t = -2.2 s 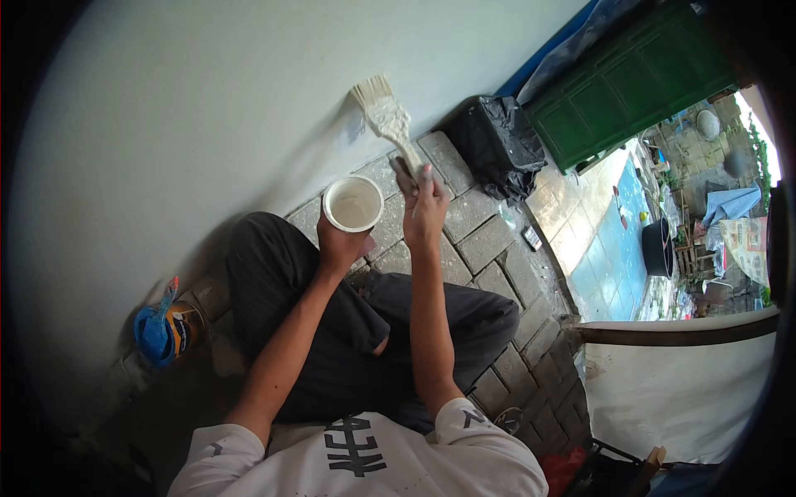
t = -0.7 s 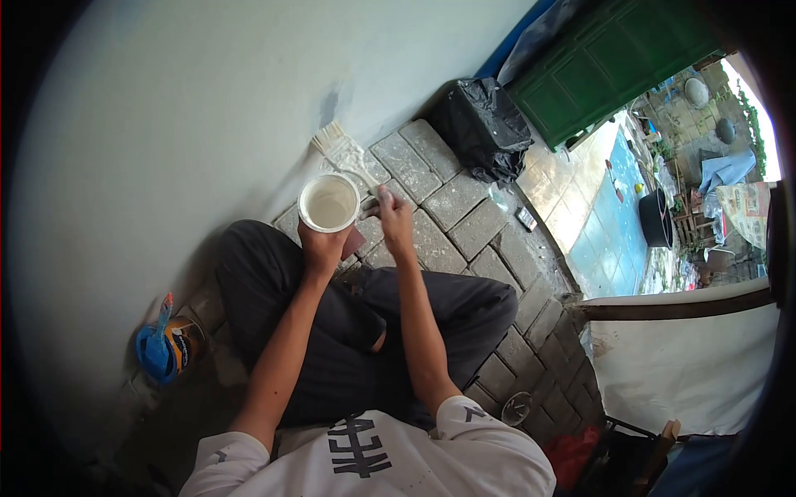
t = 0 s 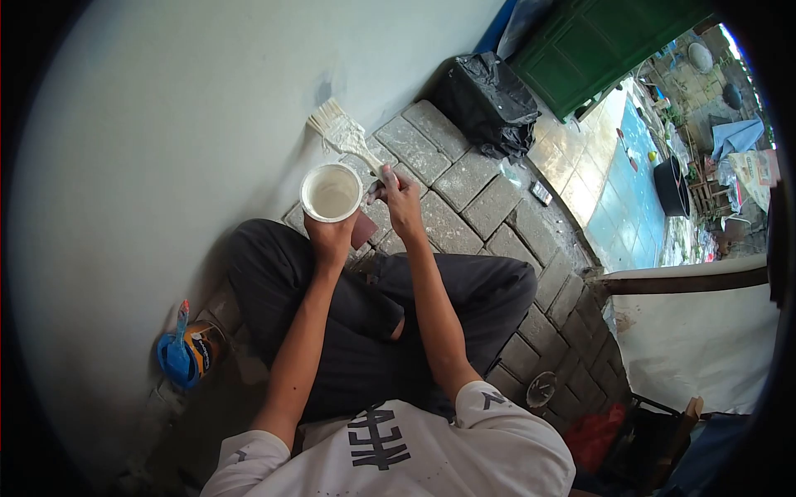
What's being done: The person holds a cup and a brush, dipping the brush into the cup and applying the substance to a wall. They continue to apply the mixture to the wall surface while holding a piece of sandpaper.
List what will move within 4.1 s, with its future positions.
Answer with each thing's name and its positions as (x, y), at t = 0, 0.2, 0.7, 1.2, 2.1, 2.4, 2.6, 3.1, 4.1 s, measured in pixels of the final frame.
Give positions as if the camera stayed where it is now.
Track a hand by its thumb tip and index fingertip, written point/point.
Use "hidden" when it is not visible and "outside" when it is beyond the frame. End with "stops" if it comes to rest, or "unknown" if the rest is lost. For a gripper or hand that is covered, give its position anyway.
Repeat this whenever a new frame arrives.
paint-covered brush with orange tip: (352, 142) (364, 142) (349, 149) (379, 136) (344, 141) (371, 154) (372, 118) (376, 148) (378, 151)
right hand: (387, 166)/(371, 177) (404, 162)/(388, 173) (381, 175)/(367, 186) (418, 159)/(405, 175) (377, 167)/(365, 178) (402, 167)/(394, 183) (409, 149)/(394, 164) (406, 166)/(397, 182) (402, 161)/(391, 172)

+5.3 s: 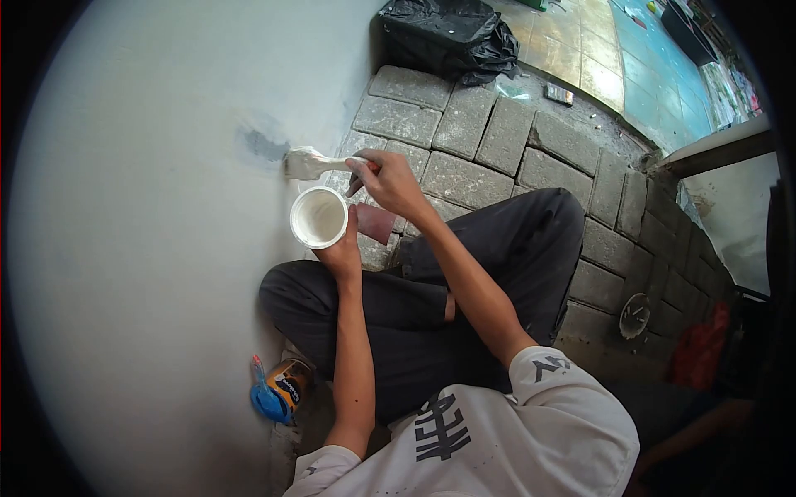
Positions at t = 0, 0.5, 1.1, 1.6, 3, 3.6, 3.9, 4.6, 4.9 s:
white plastic cup: (320, 219) (320, 219) (320, 219) (323, 219) (354, 226) stops
paint-covered brush with orange tip: (323, 163) (351, 151) (320, 161) (344, 152) (289, 144) (336, 172) (341, 171) (331, 180) (333, 184)
left hand: (352, 207)/(323, 200) (354, 209)/(325, 203) (354, 208)/(326, 202) (356, 209)/(332, 203) (373, 223)/(335, 206) (369, 224)/(330, 207) (373, 225)/(332, 207) (366, 223)/(327, 207) (365, 225)/(325, 207)
right hand: (353, 162)/(354, 168) (377, 155)/(379, 164) (356, 161)/(356, 164) (368, 157)/(367, 161) (343, 150)/(333, 167) (369, 175)/(378, 180) (371, 172)/(382, 183) (372, 185)/(365, 190) (373, 200)/(369, 189)

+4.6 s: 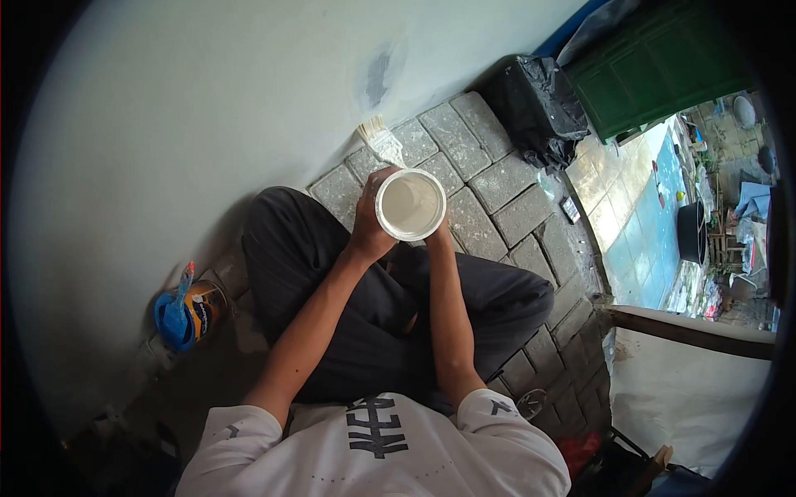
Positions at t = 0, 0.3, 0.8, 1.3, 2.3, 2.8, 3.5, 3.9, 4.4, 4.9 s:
white plastic cup: (410, 205) (409, 206) (409, 204) (406, 204) (403, 194) (391, 198) (387, 196) (396, 184) (400, 185) (401, 190)
paint-covered brush with orange tip: (389, 149) (385, 153) (388, 150) (411, 126) (369, 155) (408, 154) (427, 150) (506, 154) (492, 189) (442, 181)
right hand: (423, 182)/(409, 180) (410, 193)/(410, 181) (422, 173)/(409, 178) (450, 161)/(433, 169) (395, 197)/(396, 183) (419, 180)/(422, 168) (439, 164)/(442, 159) (534, 169)/(533, 166) (522, 177)/(524, 173) (452, 178)/(459, 173)

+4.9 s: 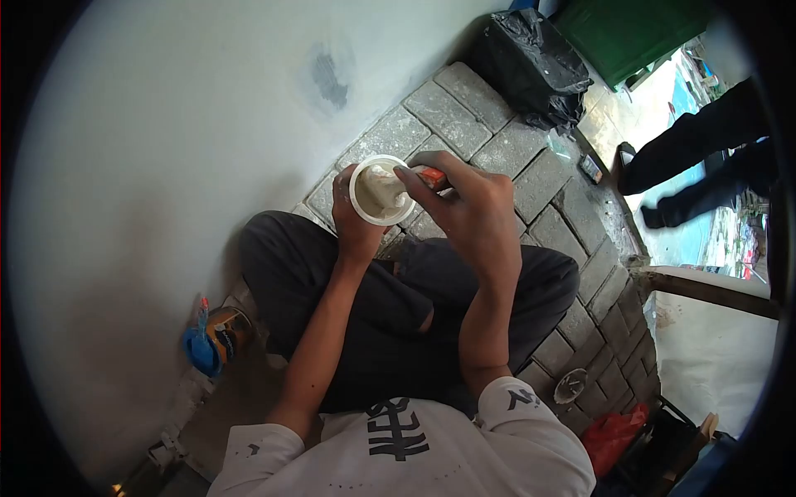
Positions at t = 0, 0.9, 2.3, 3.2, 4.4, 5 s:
white plastic cup: (382, 191) (369, 182) stops
paint-covered brush with orange tip: (397, 184) (429, 166) (447, 95) (449, 105) (431, 118) (455, 92)
left hand: (401, 204)/(368, 170) (393, 191)/(363, 163) stops
right hand: (405, 178)/(416, 168) (462, 146)/(466, 144) (472, 118)/(462, 118) (473, 119)/(465, 118) (451, 133)/(448, 122) (469, 104)/(468, 97)

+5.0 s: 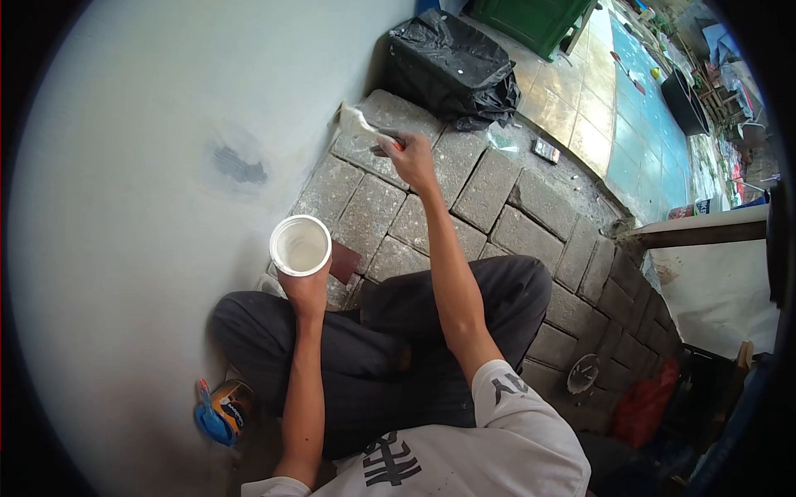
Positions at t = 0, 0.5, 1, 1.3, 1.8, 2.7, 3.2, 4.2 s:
paint-covered brush with orange tip: (367, 129) (360, 145) (355, 156) (353, 157) (328, 190) (357, 159) (345, 171) (322, 195)
right hand: (384, 136)/(383, 128) (381, 150)/(377, 143) (376, 160)/(370, 155) (382, 158)/(377, 157) (358, 189)/(355, 183) (380, 164)/(378, 162) (372, 167)/(369, 165) (354, 188)/(349, 186)

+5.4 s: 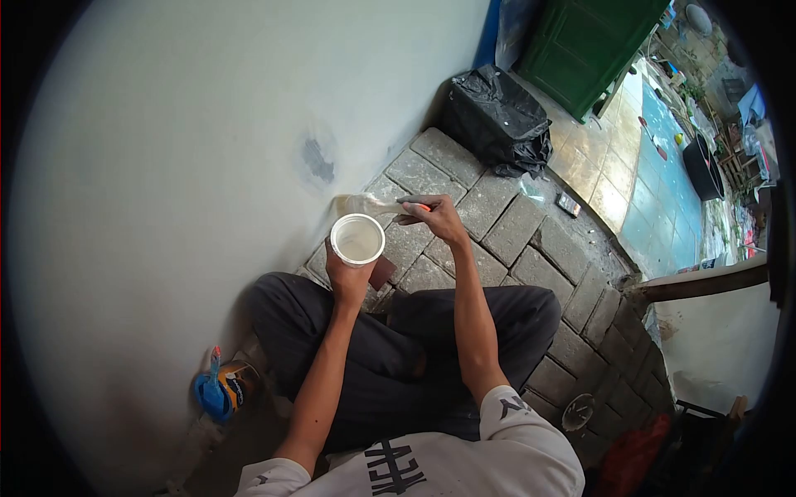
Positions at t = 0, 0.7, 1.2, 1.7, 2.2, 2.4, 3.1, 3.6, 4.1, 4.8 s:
paint-covered brush with orange tip: (377, 206) (349, 170) (352, 179) (355, 196) (344, 168) (349, 158) (349, 163) (363, 186) (360, 209) (362, 214)
right hand: (406, 203)/(400, 199) (390, 202)/(381, 185) (391, 208)/(372, 193) (396, 223)/(382, 210) (398, 195)/(377, 177) (400, 196)/(383, 179) (400, 193)/(386, 180) (401, 211)/(389, 197) (394, 229)/(386, 216) (396, 230)/(386, 220)

